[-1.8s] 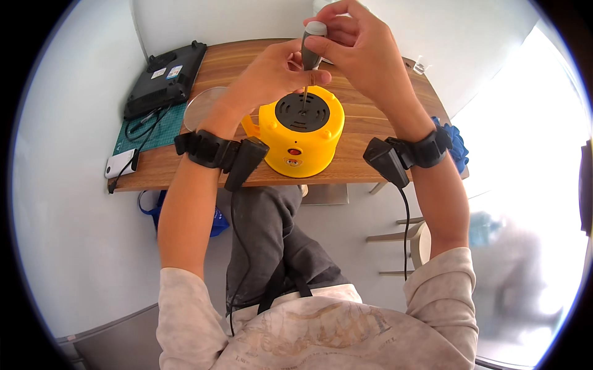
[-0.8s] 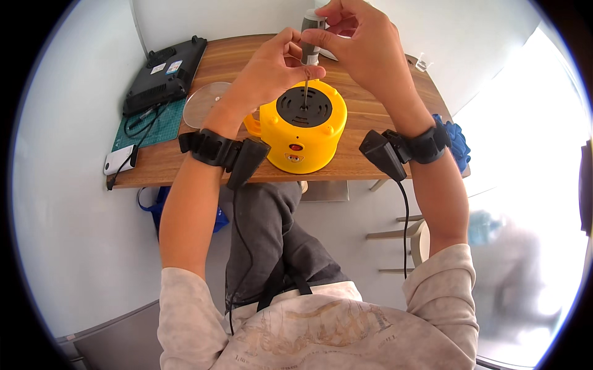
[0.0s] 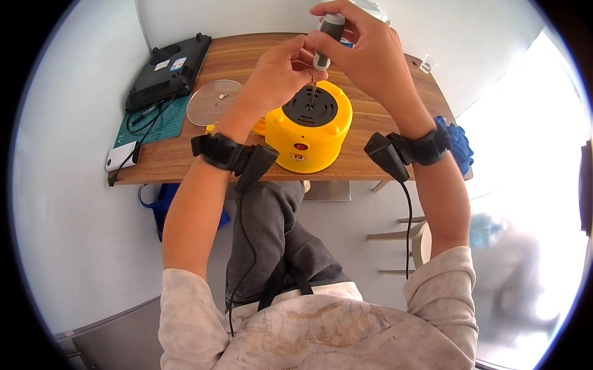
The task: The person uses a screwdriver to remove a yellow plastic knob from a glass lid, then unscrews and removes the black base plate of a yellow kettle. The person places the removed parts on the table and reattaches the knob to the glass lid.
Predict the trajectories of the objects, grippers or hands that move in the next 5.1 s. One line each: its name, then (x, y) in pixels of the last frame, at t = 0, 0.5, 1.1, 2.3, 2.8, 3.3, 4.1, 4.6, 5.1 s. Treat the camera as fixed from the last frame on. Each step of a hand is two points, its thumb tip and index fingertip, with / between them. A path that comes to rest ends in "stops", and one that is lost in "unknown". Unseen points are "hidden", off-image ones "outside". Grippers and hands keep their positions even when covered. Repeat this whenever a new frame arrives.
left hand: (324, 76)/(322, 54) (330, 75)/(326, 50) (331, 79)/(328, 55) (324, 77)/(315, 58) (333, 79)/(315, 81) (323, 80)/(321, 81) (328, 86)/(313, 83) (316, 85)/(319, 81) (323, 91)/(317, 85)
right hand: (321, 32)/(323, 15) (330, 36)/(340, 12) (323, 31)/(337, 11) (321, 30)/(341, 17) (329, 23)/(331, 11) (329, 31)/(333, 11) (317, 37)/(338, 11) (323, 34)/(338, 11) (323, 33)/(342, 12)

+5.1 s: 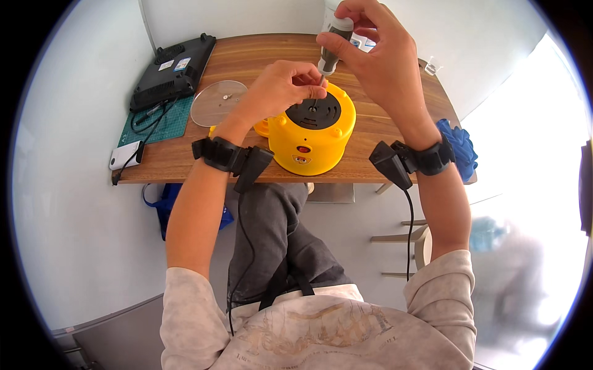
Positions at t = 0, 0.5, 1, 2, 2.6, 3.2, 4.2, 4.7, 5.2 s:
grey and white screwdriver: (328, 62) (322, 62) (323, 62) (327, 61) (330, 62) (333, 62) (337, 65) (330, 65) (348, 69)
left hand: (325, 93)/(320, 86) (320, 93)/(315, 88) (330, 98)/(312, 89) (327, 104)/(312, 97) (316, 99)/(315, 96) (314, 95)/(321, 93) (306, 103)/(322, 98) (307, 105)/(324, 100) (309, 104)/(319, 96)
right hand: (324, 35)/(343, 13) (321, 35)/(333, 16) (316, 31)/(341, 19) (338, 35)/(339, 16) (339, 32)/(344, 16) (341, 34)/(350, 14) (359, 44)/(356, 14) (337, 49)/(338, 15) (368, 56)/(367, 27)

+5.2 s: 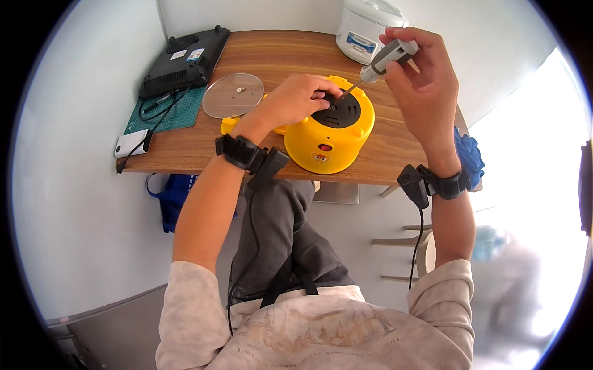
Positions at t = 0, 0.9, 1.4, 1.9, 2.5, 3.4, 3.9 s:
grey and white screwdriver: (372, 71) (387, 79) (396, 82) (396, 88) (391, 88) (385, 85) (393, 85)
left hand: (325, 103)/(335, 95) (332, 102)/(328, 99) (331, 95)/(325, 94) (328, 110)/(323, 106) (329, 107)/(327, 102) (197, 123)/(190, 121) (198, 125)/(193, 123)
right hand: (392, 61)/(394, 32) (408, 69)/(418, 42) (418, 76)/(428, 52) (419, 80)/(430, 57) (415, 81)/(426, 59) (411, 77)/(421, 56) (421, 79)/(433, 60)

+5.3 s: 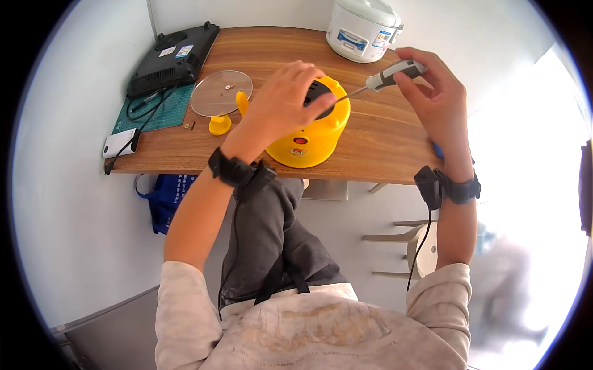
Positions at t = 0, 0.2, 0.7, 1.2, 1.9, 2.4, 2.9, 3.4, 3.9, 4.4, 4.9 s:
grey and white screwdriver: (376, 82) (381, 97) (384, 115) (382, 121) (390, 172) (376, 184) (375, 186) (375, 187) (376, 190) (377, 192) (378, 195)
yellow kettle: (304, 123) (298, 118) (301, 119) (300, 115) (300, 115) (300, 115) (300, 115) (300, 115) (303, 115) (302, 104) (299, 87)
black round base plate: (317, 96) (313, 95) (315, 95) (313, 83) (194, 76) (199, 103) (204, 103) (210, 97) stops
left hand: (327, 97)/(313, 74) (333, 111)/(310, 76) (335, 115)/(315, 79) (316, 83)/(318, 64) (188, 77)/(184, 64) (203, 108)/(186, 91) (205, 114)/(194, 97) (252, 94)/(242, 84) (253, 96)/(250, 95) (248, 91)/(243, 93) (251, 80)/(247, 83)
right hand: (398, 74)/(397, 52) (405, 103)/(406, 87) (403, 125)/(412, 122) (391, 136)/(408, 130) (404, 180)/(407, 174) (393, 190)/(389, 192) (392, 192)/(387, 195) (393, 194)/(387, 194) (394, 198)/(388, 198) stops

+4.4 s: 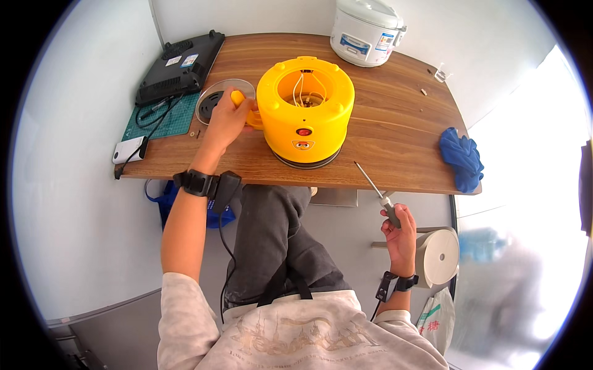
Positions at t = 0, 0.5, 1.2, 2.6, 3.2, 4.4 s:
grey and white screwdriver: (383, 199) (383, 202) (385, 205) (357, 85) stops
yellow kettle: (305, 112) (301, 94) (290, 61) (296, 65) stops
black round base plate: (212, 105) (212, 105) (212, 105) (219, 101) (288, 37) (297, 43)
left hand: (251, 99)/(247, 101) (255, 89)/(251, 91) (257, 64)/(250, 72) (225, 115)/(211, 87) (294, 50)/(276, 29) (227, 106)/(229, 96)
right hand: (400, 207)/(395, 207) (400, 208)/(394, 210) (401, 212)/(396, 212) (359, 89)/(364, 89) (357, 90)/(360, 90) (359, 90)/(359, 90)

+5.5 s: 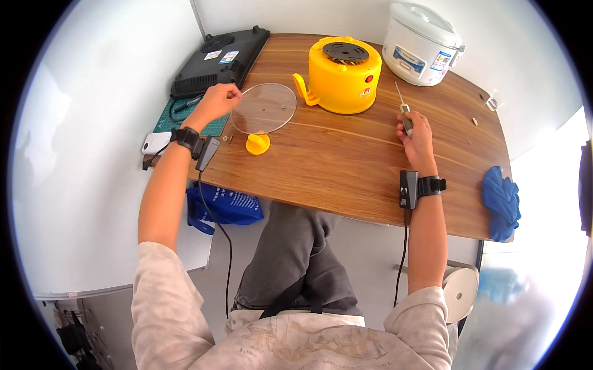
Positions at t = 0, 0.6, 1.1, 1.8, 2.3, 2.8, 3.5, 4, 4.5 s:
yellow plastic knob: (258, 143) (258, 143) (258, 143) (258, 143) (262, 146) (255, 137) (253, 151) (242, 141) (238, 142)
silver screw with white washer: (241, 94) (215, 120) (214, 124) stops
left hand: (238, 100)/(238, 97) (213, 124)/(215, 118) (214, 118)/(216, 114) (235, 139)/(244, 126) (260, 152)/(260, 141) (249, 132)/(254, 127) (243, 150)/(249, 142) (235, 145)/(239, 134) (230, 142)/(235, 131)
right hand: (408, 113)/(410, 112) (409, 113)/(410, 112) (409, 112)/(410, 112) (400, 118)/(404, 109) (405, 122)/(403, 112) (408, 117)/(409, 111) (411, 105)/(407, 109) (313, 124)/(303, 109) (295, 126)/(292, 123)

